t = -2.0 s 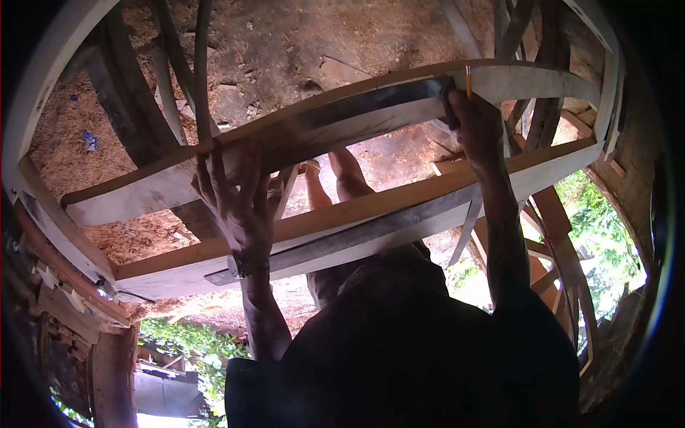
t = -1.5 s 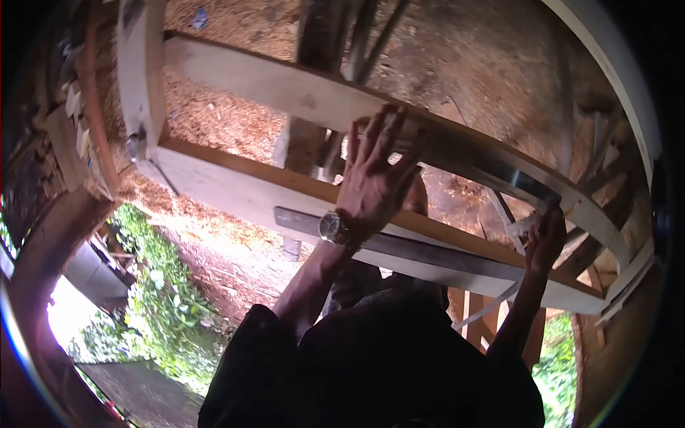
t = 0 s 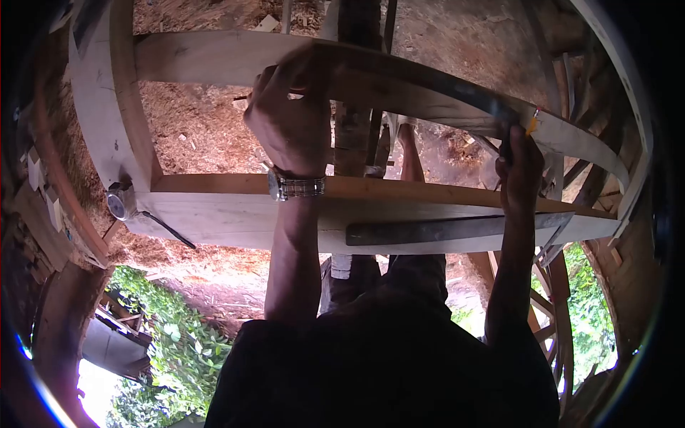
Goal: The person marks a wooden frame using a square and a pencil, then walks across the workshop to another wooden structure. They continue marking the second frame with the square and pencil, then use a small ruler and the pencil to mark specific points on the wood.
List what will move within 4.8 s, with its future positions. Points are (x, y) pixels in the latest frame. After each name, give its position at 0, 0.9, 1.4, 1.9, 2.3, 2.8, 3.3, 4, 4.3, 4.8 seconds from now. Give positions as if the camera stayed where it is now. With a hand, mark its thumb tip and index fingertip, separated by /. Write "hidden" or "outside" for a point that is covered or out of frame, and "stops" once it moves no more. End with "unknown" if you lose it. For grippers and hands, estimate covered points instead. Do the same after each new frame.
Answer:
small steel try square with black handle: (439, 82) (438, 82) (450, 88) (435, 82) (335, 44) (229, 43) (238, 47) (235, 43) (250, 39) (550, 129)
yellow pencil with red eraser: (531, 127) (530, 128) (530, 131) (531, 125) (486, 88) (355, 52) (358, 47) (356, 41) (392, 50) (564, 270)
left hand: (332, 65)/(312, 48) (332, 68)/(313, 50) (329, 66)/(315, 50) (319, 68)/(313, 50) (205, 50)/(195, 43) (150, 69)/(164, 67) (147, 73)/(167, 72) (146, 69)/(167, 73) (143, 74)/(163, 65) (376, 128)/(366, 74)
right hand: (516, 127)/(508, 138) (516, 128)/(504, 133) (513, 127)/(503, 146) (514, 122)/(505, 143) (467, 94)/(461, 105) (327, 62)/(335, 77) (324, 53)/(336, 73) (324, 49)/(334, 70) (363, 51)/(370, 72) (555, 262)/(541, 261)

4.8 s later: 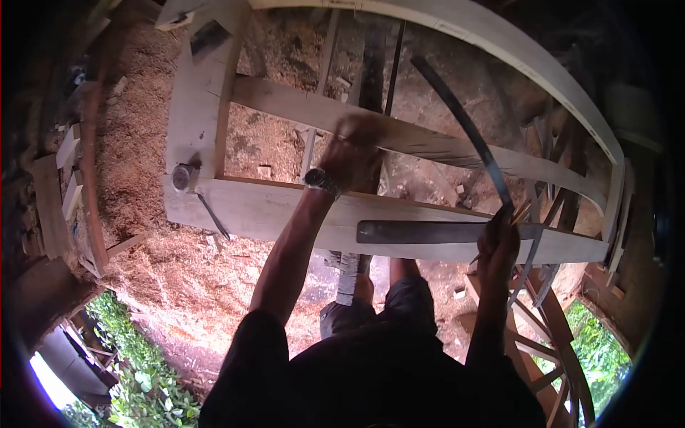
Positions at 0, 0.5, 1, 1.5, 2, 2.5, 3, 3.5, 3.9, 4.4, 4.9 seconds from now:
small steel try square with black handle: (471, 131) (476, 298) (355, 369) (226, 307) (235, 153) (299, 88) stops
yellow pencil with red eraser: (518, 217) (490, 348) (406, 393) (283, 372) (362, 223) (370, 96) (369, 101) hidden hidden hidden (366, 93)
left hand: (378, 153)/(373, 123) (362, 317)/(366, 307) (360, 389)/(377, 379) (210, 321)/(210, 315) (211, 155)/(204, 148) (270, 83)/(266, 82) (274, 82)/(273, 80) stops
right hand: (508, 213)/(499, 218) (472, 353)/(468, 349) (377, 398)/(386, 390) (274, 375)/(287, 376) (345, 210)/(349, 214) (362, 95)/(360, 90) (353, 95)/(363, 93) stops

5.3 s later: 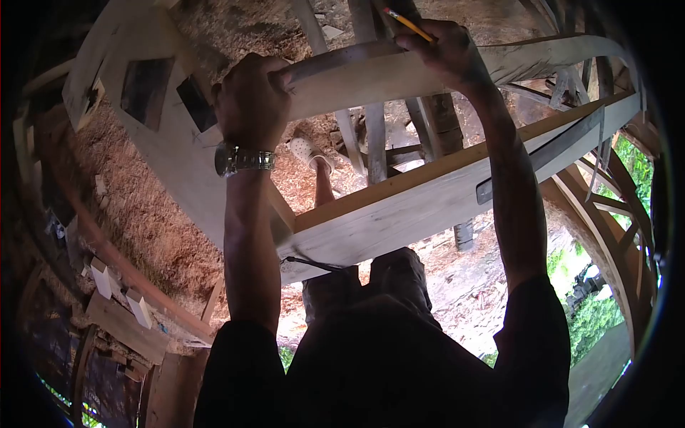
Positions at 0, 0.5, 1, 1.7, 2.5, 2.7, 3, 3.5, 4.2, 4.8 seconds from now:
small steel try square with black handle: (326, 61) (325, 63) outside outside outside (266, 9) (277, 47) (342, 66) (323, 51) (326, 42)
yellow pencil with red eraser: (413, 28) (414, 29) outside hidden hidden hidden hidden (389, 98) (413, 33) (385, 6)
left hand: (279, 71)/(284, 68) (279, 74)/(281, 65) outside outside unknown
right hand: (400, 40)/(407, 33) (402, 36)/(407, 35) outside outside unknown

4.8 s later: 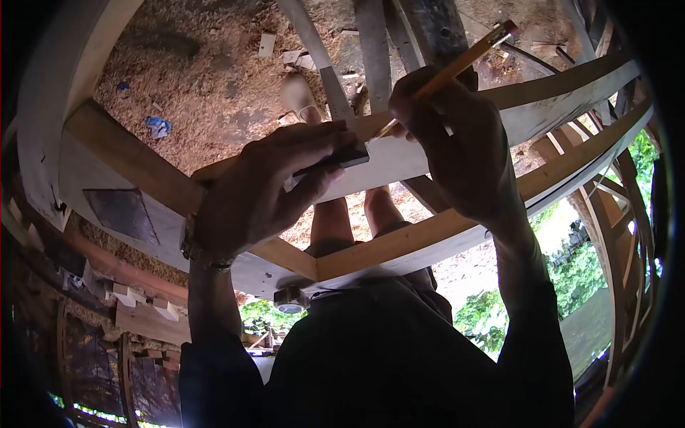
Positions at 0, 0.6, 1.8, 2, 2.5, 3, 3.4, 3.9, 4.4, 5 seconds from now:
small steel try square with black handle: (342, 110) (338, 112) (332, 112) (331, 112) (334, 111) (340, 114) (344, 115) (407, 109) (429, 99) (426, 97)
yellow pencil with red eraser: (444, 77) (409, 89) (379, 86) (375, 88) (359, 63) (368, 53) (387, 72) (499, 66) (507, 75) (496, 70)
left hand: (339, 172)/(349, 138) (336, 177)/(349, 138) (336, 172)/(352, 135) (333, 172)/(349, 135) (335, 172)/(350, 134) (335, 170)/(349, 136) (337, 172)/(348, 138) (403, 157)/(416, 121) (419, 153)/(433, 121) (414, 152)/(426, 118)
right hand: (396, 106)/(395, 104) (362, 124)/(371, 113) (349, 111)/(367, 112) (346, 107)/(364, 110) (345, 97)/(369, 105) (349, 90)/(376, 103) (377, 98)/(373, 102) (472, 73)/(461, 69) (475, 96)/(469, 95) (469, 104)/(461, 95)

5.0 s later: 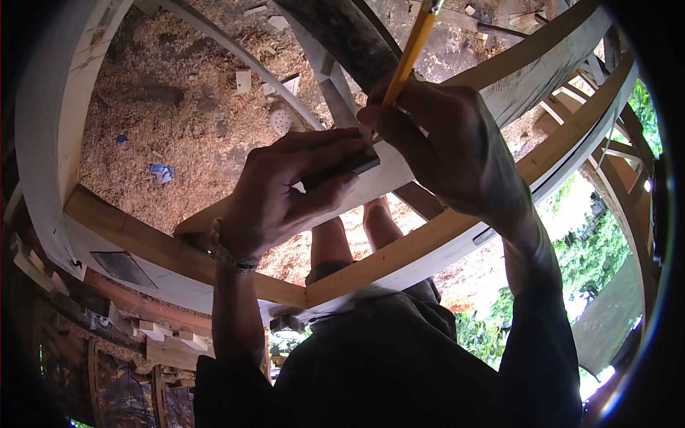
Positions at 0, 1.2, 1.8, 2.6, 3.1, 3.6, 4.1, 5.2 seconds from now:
small steel try square with black handle: (348, 120) (348, 119) (347, 117) (347, 118) (345, 121) (346, 154) (342, 128) (333, 143)
yellow pencil with red eraser: (405, 66) (399, 60) (409, 57) (396, 68) (381, 81) (366, 94) (368, 71) (622, 155)
left hand: (344, 182)/(356, 142) (343, 184)/(353, 142) (343, 184)/(354, 144) (341, 184)/(355, 142) (345, 184)/(356, 145) (347, 184)/(360, 142) (347, 185)/(360, 140) (316, 175)/(325, 138)
right hand: (375, 120)/(371, 111) (368, 118)/(373, 110) (376, 112)/(375, 109) (366, 120)/(377, 116) (368, 127)/(373, 117) (366, 120)/(366, 118) (366, 112)/(366, 112) (618, 142)/(580, 116)

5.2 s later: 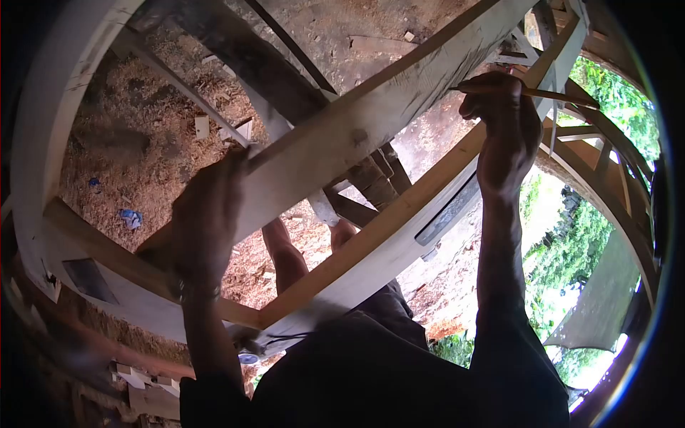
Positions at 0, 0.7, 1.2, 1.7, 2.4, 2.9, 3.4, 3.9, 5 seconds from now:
small steel try square with black handle: (246, 153) (423, 66) (389, 56) (378, 54) (376, 58) (377, 56) (377, 56) (376, 55) (426, 37)
yellow pencil with red eraser: (530, 92) (575, 114) (527, 49) (408, 8) (411, 12) (416, 2) (394, 16) (396, 11) (461, 0)
left hand: (236, 182)/(239, 150) (415, 105)/(406, 77) (396, 88)/(398, 67) (393, 91)/(391, 71) (395, 99)/(387, 72) (395, 97)/(390, 69) (394, 95)/(390, 72) (393, 93)/(388, 72) (439, 67)/(434, 49)
right hand: (516, 80)/(474, 78) (572, 109)/(543, 96) (505, 42)/(481, 48) (402, 38)/(401, 40) (401, 45)/(401, 44) (409, 33)/(404, 35) (393, 46)/(395, 49) (393, 49)/(395, 49) (455, 18)/(448, 19)

